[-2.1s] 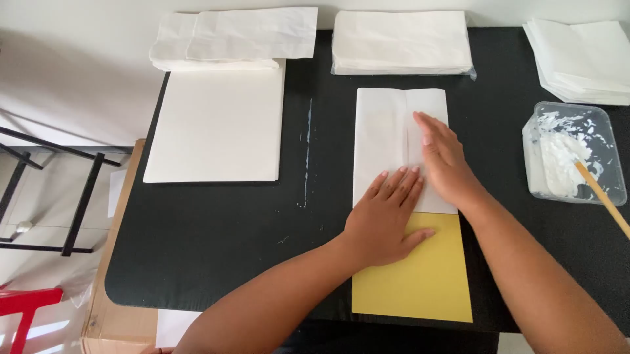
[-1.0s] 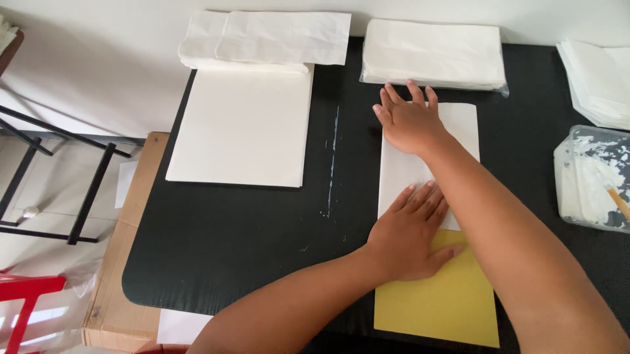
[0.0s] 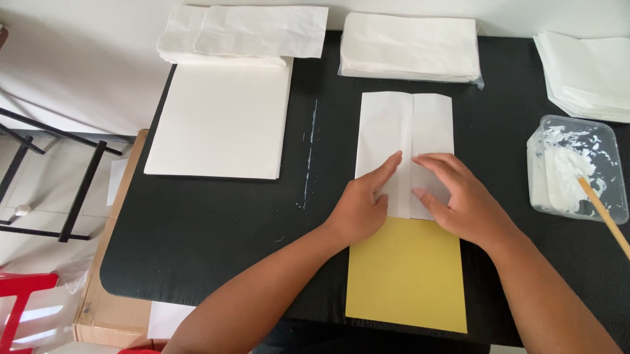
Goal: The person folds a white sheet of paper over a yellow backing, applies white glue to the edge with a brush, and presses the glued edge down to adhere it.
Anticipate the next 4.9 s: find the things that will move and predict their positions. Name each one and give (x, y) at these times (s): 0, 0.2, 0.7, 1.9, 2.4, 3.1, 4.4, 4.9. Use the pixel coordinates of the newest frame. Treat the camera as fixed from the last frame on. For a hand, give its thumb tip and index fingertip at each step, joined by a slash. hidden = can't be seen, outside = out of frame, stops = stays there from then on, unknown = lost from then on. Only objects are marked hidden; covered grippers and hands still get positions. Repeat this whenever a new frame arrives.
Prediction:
left hand: (382, 197)/(397, 152) (383, 200)/(396, 150) (399, 192)/(412, 171) (379, 253)/(374, 205) (386, 145)/(379, 115) (407, 181)/(405, 138) (408, 174)/(404, 131) (394, 114)/(390, 87)
right hand: (418, 193)/(412, 162) (399, 216)/(404, 165) (392, 234)/(395, 197) (399, 239)/(397, 193) (399, 240)/(396, 193) (415, 219)/(411, 176) (392, 224)/(399, 188) (396, 226)/(400, 192)

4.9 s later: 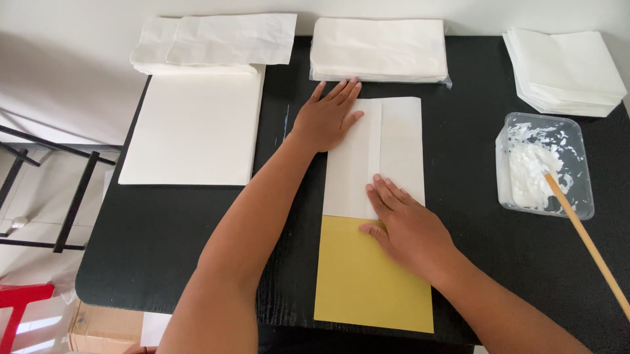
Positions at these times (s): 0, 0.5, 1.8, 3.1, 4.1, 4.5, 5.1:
left hand: (362, 114)/(359, 88) (370, 230)/(370, 191) (398, 250)/(375, 196) (357, 208)/(363, 172) (344, 187)/(349, 156) (332, 205)/(343, 171) (366, 120)/(357, 86)
right hand: (362, 225)/(368, 191) (382, 214)/(372, 191) (318, 133)/(326, 119) (368, 234)/(360, 220) (378, 236)/(366, 221) stops

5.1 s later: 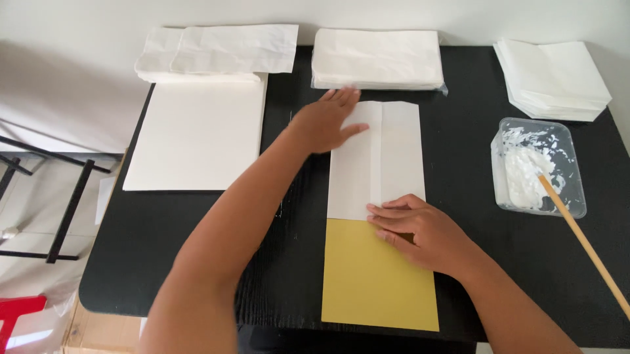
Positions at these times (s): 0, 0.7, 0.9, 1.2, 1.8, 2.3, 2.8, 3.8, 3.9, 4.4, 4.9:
white folded paper sheet: (377, 159) (375, 159) (375, 159) (374, 159) (382, 161) (386, 165) (396, 163) (391, 161) (391, 161) (391, 160) (386, 163)
long wooden glue brush: (584, 240) (584, 240) (584, 240) (584, 240) (584, 240) (584, 240) (506, 224) outside outside outside outside
left hand: (367, 126)/(357, 93) (357, 222)/(348, 186) (351, 216)/(359, 190) (360, 219)/(370, 179) (339, 201)/(347, 194) (343, 193)/(328, 195) (355, 202)/(352, 180) (349, 202)/(346, 195) (350, 202)/(348, 194) (349, 198)/(345, 193) (345, 202)/(342, 194)
right hand: (379, 234)/(367, 222) (385, 217)/(381, 210) (386, 217)/(384, 207) (384, 218)/(374, 202) (419, 257)/(403, 234) (579, 292)/(621, 264) (537, 234)/(518, 210) outside (610, 138)/(612, 136) outside outside

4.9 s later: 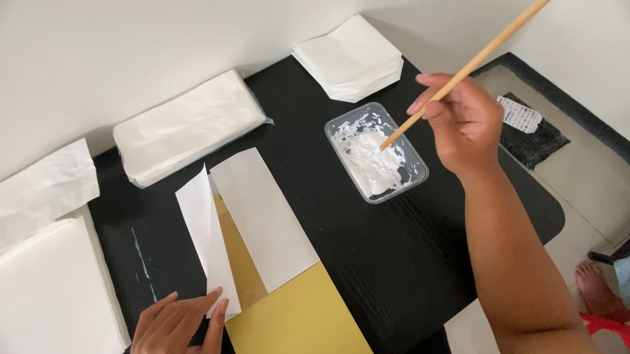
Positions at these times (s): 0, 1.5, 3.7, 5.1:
white folded paper sheet: (247, 228) (245, 227) (195, 248) (198, 239)
long wooden glue brush: (460, 76) (452, 77) hidden (94, 247)
left hand: (224, 300)/(218, 292) (225, 303)/(224, 287) (280, 314)/(221, 283) (283, 308)/(222, 278)
right hand: (427, 104)/(420, 80) (445, 73)/(447, 65) unknown

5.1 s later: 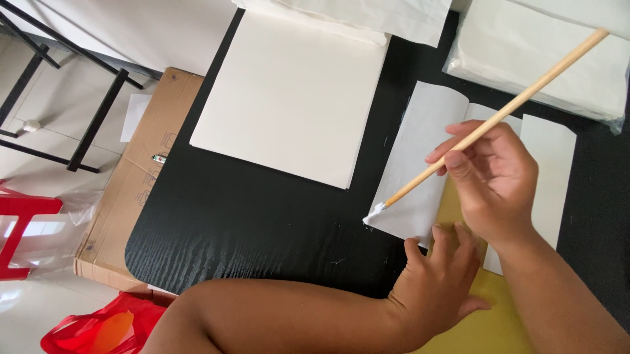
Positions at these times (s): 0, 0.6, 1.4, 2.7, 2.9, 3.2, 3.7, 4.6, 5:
long wooden glue brush: (487, 125) (501, 124) (516, 128) (516, 133) (499, 143) (509, 127) (531, 119) (536, 100) (539, 97)
right hand: (450, 151)/(453, 132) (459, 150)/(462, 130) (472, 151)/(470, 131) (469, 162)/(465, 144) (457, 172)/(452, 155) (469, 151)/(464, 135) (491, 132)/(495, 121) (482, 118)/(493, 114) (486, 118)/(495, 113)

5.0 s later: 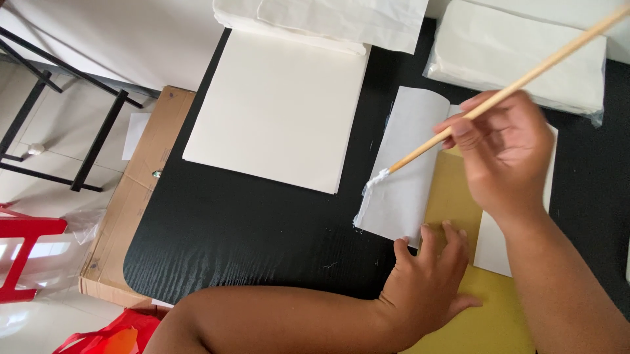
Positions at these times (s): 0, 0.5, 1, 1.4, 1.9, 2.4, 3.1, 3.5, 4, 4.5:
long wooden glue brush: (500, 96) (499, 97) (507, 99) (503, 93) (507, 93) (461, 83) (484, 89) (511, 97) (508, 98) (503, 85)
right hand: (453, 118)/(463, 114) (454, 118)/(461, 111) (468, 114)/(475, 103) (460, 115)/(469, 107) (461, 111)/(480, 107) (444, 87)/(464, 85) (465, 92)/(470, 86) (478, 107)/(484, 105) (467, 110)/(491, 100) (463, 100)/(486, 88)

